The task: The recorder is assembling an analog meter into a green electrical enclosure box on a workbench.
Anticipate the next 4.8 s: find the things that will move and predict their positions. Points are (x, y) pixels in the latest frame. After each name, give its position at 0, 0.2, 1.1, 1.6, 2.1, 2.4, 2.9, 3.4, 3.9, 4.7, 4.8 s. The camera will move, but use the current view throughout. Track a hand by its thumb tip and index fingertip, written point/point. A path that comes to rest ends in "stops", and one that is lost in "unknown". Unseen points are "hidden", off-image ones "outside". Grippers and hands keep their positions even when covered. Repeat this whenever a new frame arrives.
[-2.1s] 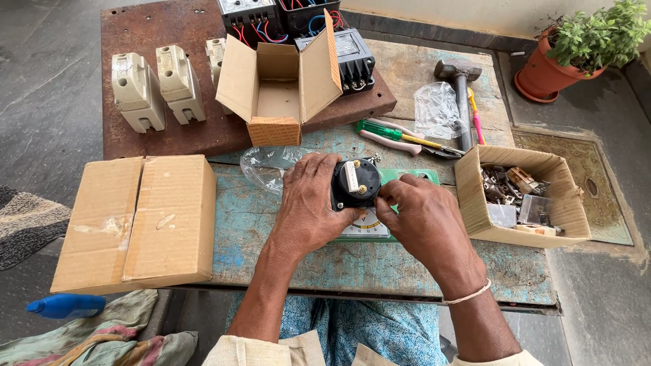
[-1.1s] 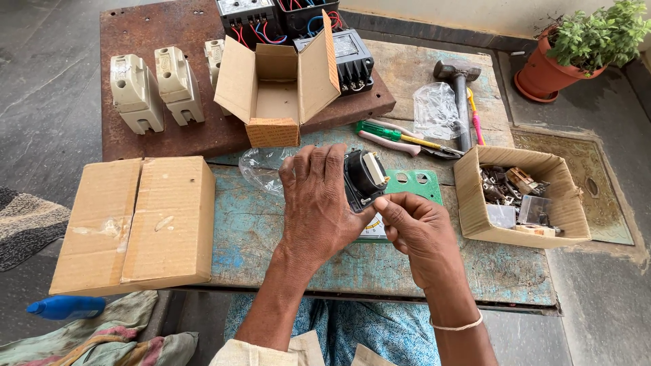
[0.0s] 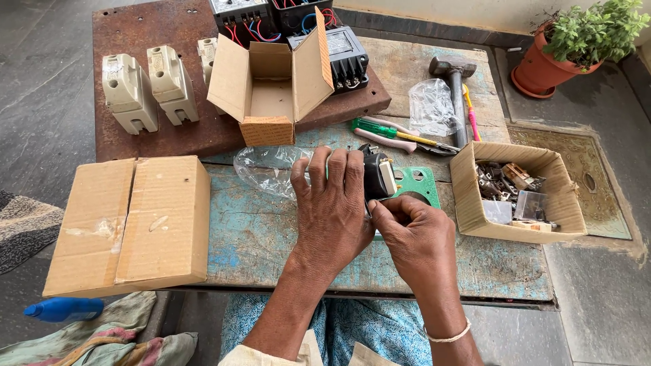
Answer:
analog voltmeter with black back: (373, 177) (376, 178) (375, 186) (366, 189) (368, 191) (369, 192) (373, 195) (372, 196) stops
left hand: (368, 207)/(356, 153) (371, 207)/(359, 156) (387, 225)/(359, 152) (373, 234)/(352, 135) (373, 235)/(360, 142) (373, 234)/(366, 144) (377, 235)/(372, 149) stops
right hand: (373, 206)/(377, 209) (374, 210)/(378, 213) (449, 184)/(434, 190) (365, 174)/(368, 158) (371, 170)/(373, 161) (374, 172)/(376, 162) (378, 174)/(378, 166) (377, 175)/(376, 164) stops

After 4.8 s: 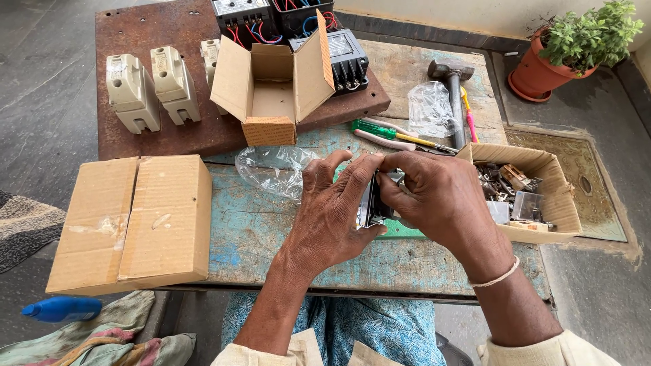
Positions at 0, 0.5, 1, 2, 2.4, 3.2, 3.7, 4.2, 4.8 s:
analog voltmeter with black back: (372, 199) (375, 200) (375, 203) (385, 195) (371, 195) (367, 193) (368, 193) (370, 195) (361, 191)
green-handled screwdriver: (397, 135) (397, 135) (397, 135) (397, 135) (397, 135) (397, 135) (393, 128) (399, 112) (459, 170)
left hand: (378, 234)/(377, 155) (382, 235)/(380, 155) (387, 233)/(382, 158) (391, 235)/(381, 155) (383, 237)/(358, 158) (379, 232)/(347, 165) (380, 234)/(348, 168) (380, 237)/(347, 167) (379, 220)/(340, 169)
right hand: (381, 180)/(382, 164) (383, 183)/(381, 163) (379, 181)/(390, 176) (407, 174)/(399, 169) (402, 136)/(409, 154) (370, 152)/(363, 154) (393, 130)/(386, 122) (394, 124)/(402, 119) (503, 146)/(478, 179)

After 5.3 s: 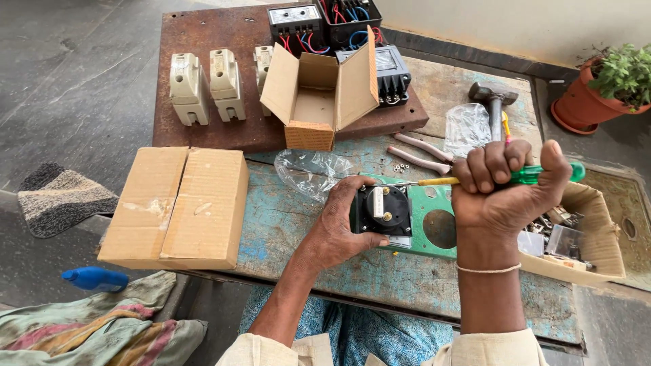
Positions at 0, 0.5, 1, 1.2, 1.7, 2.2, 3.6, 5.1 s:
analog voltmeter with black back: (384, 210) (382, 210) (381, 208) (382, 206) (384, 208) (378, 205) (388, 199) (409, 191)
green-handled screwdriver: (488, 178) (456, 183) (447, 186) (445, 180) (456, 173) (497, 146) (454, 196) (454, 196)
left hand: (386, 249)/(370, 183) (383, 251)/(373, 176) (386, 246)/(374, 181) (385, 244)/(372, 178) (387, 248)/(371, 169) (385, 240)/(365, 167) (402, 234)/(380, 159) (426, 235)/(428, 163)
right hand: (557, 145)/(517, 173) (525, 157)/(496, 177) (502, 161)/(482, 174) (500, 153)/(480, 166) (522, 141)/(495, 160) (587, 102)/(530, 131) (407, 169)/(397, 160) (449, 175)/(427, 163)

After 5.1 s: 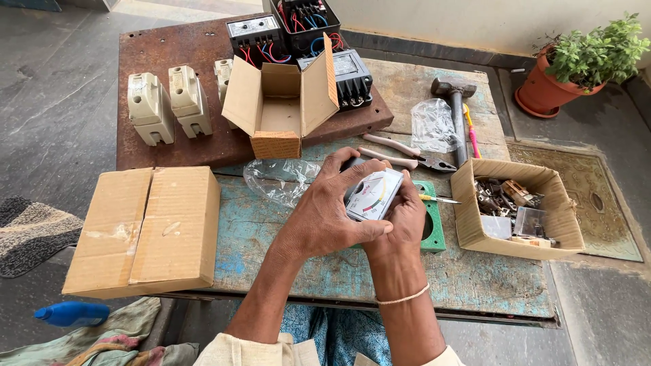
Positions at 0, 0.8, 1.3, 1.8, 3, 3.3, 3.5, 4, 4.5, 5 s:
analog voltmeter with black back: (371, 192) (362, 180) (325, 170) (320, 173) (305, 169) (309, 170) (311, 174) stops
green enclosure with ammeter: (425, 219) (425, 219) (425, 219) (425, 219) (370, 231) stops
green-handled screwdriver: (419, 196) (419, 196) (419, 196) (419, 196) (371, 206) stops
left hand: (387, 234)/(383, 163) (370, 216)/(371, 158) (283, 159)/(335, 148) (270, 164)/(327, 154) (253, 163)/(306, 149) (259, 164)/(309, 150) (262, 165)/(312, 152) (261, 169)/(313, 154) (261, 169)/(314, 154) (257, 173)/(323, 156)
right hand: (409, 173)/(387, 163) (408, 173)/(391, 162) (404, 163)/(392, 176) (358, 178)/(355, 169) (368, 206)/(375, 199) (375, 199)/(379, 195) (407, 143)/(404, 151) (367, 151)/(368, 163) (391, 142)/(393, 146) (370, 176)/(371, 168)

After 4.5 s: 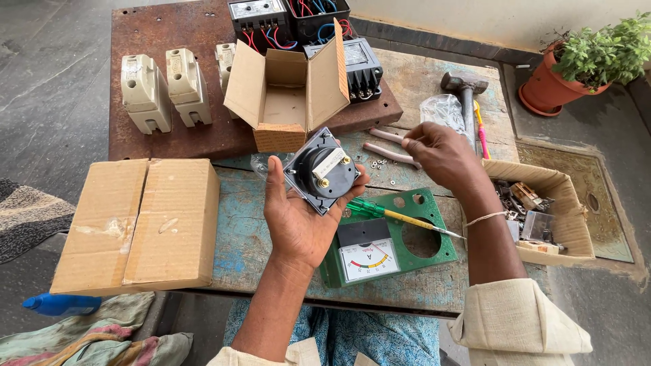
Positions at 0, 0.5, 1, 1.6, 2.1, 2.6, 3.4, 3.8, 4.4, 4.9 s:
analog voltmeter with black back: (323, 171) (322, 174) (337, 177) (440, 156) (424, 174) (431, 175) (438, 177) (414, 195) (400, 206) (414, 185)
green enclosure with ammeter: (390, 236) (390, 236) (390, 236) (390, 236) (390, 236) (392, 235) (366, 235) (367, 245) (367, 245) (366, 234)
green-handled screwdriver: (387, 212) (387, 212) (387, 212) (383, 211) (314, 190) (305, 199) stops
left hand: (269, 163)/(326, 149) (265, 167)/(334, 151) (275, 165)/(344, 155) (364, 226)/(377, 196) (297, 203)/(300, 192) (392, 245)/(378, 188) (351, 204)/(338, 193) (383, 185)/(392, 177) (401, 180)/(412, 172) (372, 192)/(363, 169)
right hand: (405, 138)/(405, 142) (383, 175)/(383, 165) (328, 249)/(352, 147) (409, 181)/(449, 148) (398, 200)/(435, 160) (406, 201)/(440, 168) (485, 171)/(430, 168) (458, 162)/(414, 171) (410, 192)/(411, 174) (441, 186)/(435, 189)

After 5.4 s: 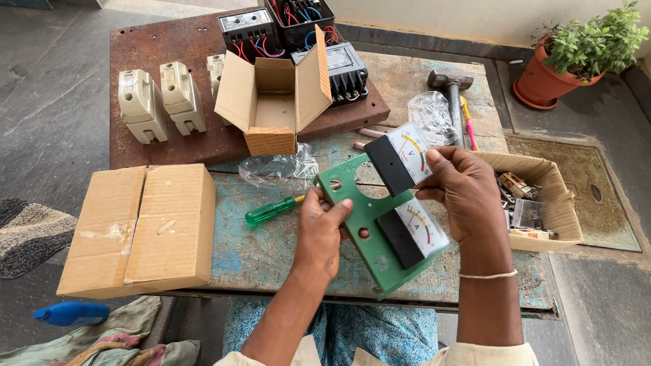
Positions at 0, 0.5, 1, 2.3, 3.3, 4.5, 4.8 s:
analog voltmeter with black back: (401, 159) (372, 190) (372, 199) stops
green enclosure with ammeter: (378, 220) (378, 229) (385, 232) (395, 233) stops
left hand: (351, 199)/(343, 191) (351, 228)/(354, 221) (360, 208)/(368, 164) (367, 186)/(365, 175) (354, 184)/(365, 166) (351, 183)/(365, 178) (346, 181)/(360, 178)
right hand: (434, 149)/(426, 151) (390, 173)/(386, 179) (387, 184)/(388, 175) (375, 246)/(390, 177) (372, 245)/(396, 182) (374, 236)/(378, 183) (376, 234)/(379, 183)

